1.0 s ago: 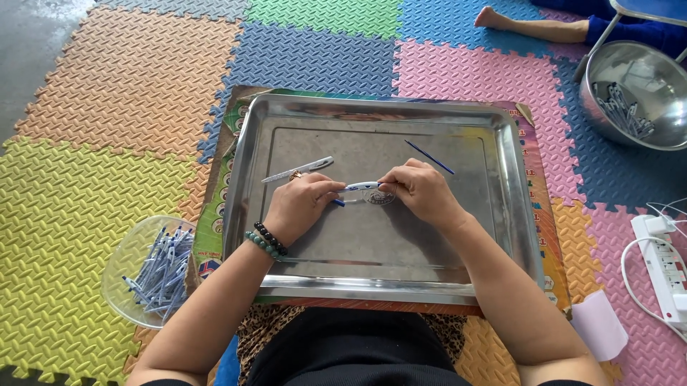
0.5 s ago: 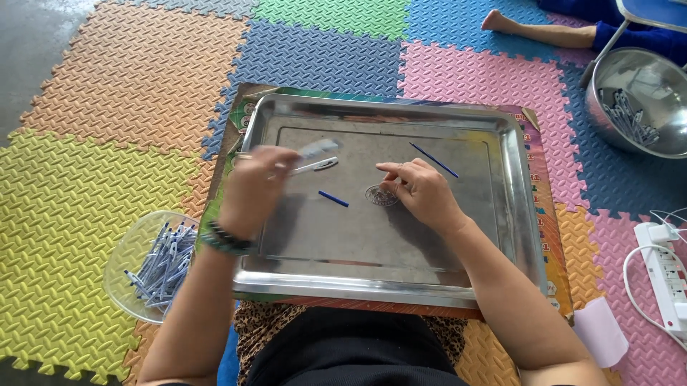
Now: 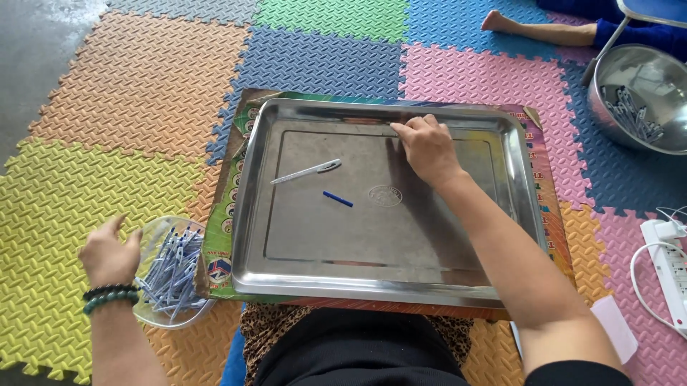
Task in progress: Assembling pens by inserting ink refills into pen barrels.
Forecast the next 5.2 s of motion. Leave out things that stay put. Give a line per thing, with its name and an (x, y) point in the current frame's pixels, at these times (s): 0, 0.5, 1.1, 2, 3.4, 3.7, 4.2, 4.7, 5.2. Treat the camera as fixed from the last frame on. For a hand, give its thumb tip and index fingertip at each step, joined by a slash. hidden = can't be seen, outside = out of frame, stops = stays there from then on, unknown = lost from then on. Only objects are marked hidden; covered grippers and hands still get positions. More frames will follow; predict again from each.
white pen barrel: (307, 172) (311, 173) (360, 181) (354, 177) (351, 171) (327, 156) (345, 177) stops
long thin blue ink refill: (437, 161) (437, 161) (437, 161) (435, 161) (365, 159) hidden hidden hidden hidden
short blue pen plunger: (338, 198) (338, 198) (338, 198) (338, 198) (338, 198) (338, 198) (399, 164) (389, 170) (390, 169)
left hand: (142, 233)/(123, 216) (302, 181)/(304, 177) (340, 187)/(349, 182) (337, 184)/(347, 177) (335, 184)/(346, 174) (320, 173)/(329, 157) (325, 186)/(342, 173) stops
right hand: (406, 135)/(392, 124) (389, 174)/(389, 171) (392, 171)/(394, 166) (415, 161)/(414, 151) (377, 147)/(375, 143) (345, 157)/(356, 148) (406, 171)/(409, 166) (402, 170)/(401, 166) (404, 167)/(403, 164)

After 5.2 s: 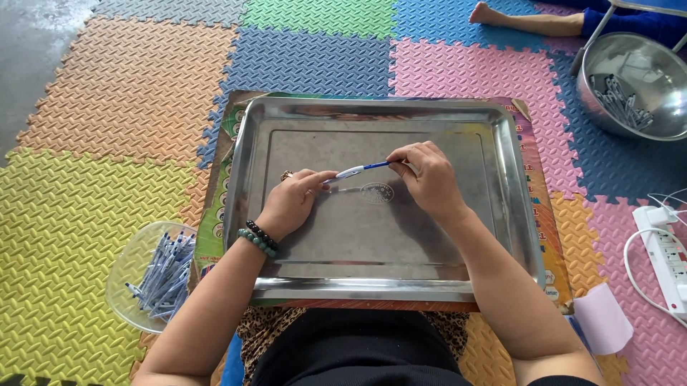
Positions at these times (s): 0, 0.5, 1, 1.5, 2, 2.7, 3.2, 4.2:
white pen barrel: (338, 177) (339, 177) (346, 182) (349, 186) (352, 182) (351, 184) (351, 184) (357, 188)
short blue pen plunger: (377, 165) (377, 166) (374, 176) (376, 179) hidden hidden hidden hidden
left hand: (316, 186)/(335, 174) (317, 185)/(335, 174) (323, 188)/(339, 180) (328, 191)/(343, 182) (327, 189)/(342, 180) (330, 192)/(344, 184) (332, 193)/(343, 185) (337, 197)/(348, 188)
right hand: (391, 163)/(390, 160) (389, 166)/(388, 163) (383, 175)/(384, 173) (376, 183)/(376, 174) (381, 173)/(380, 173) (378, 176)/(380, 177) (377, 170)/(380, 179) (381, 163)/(388, 196)

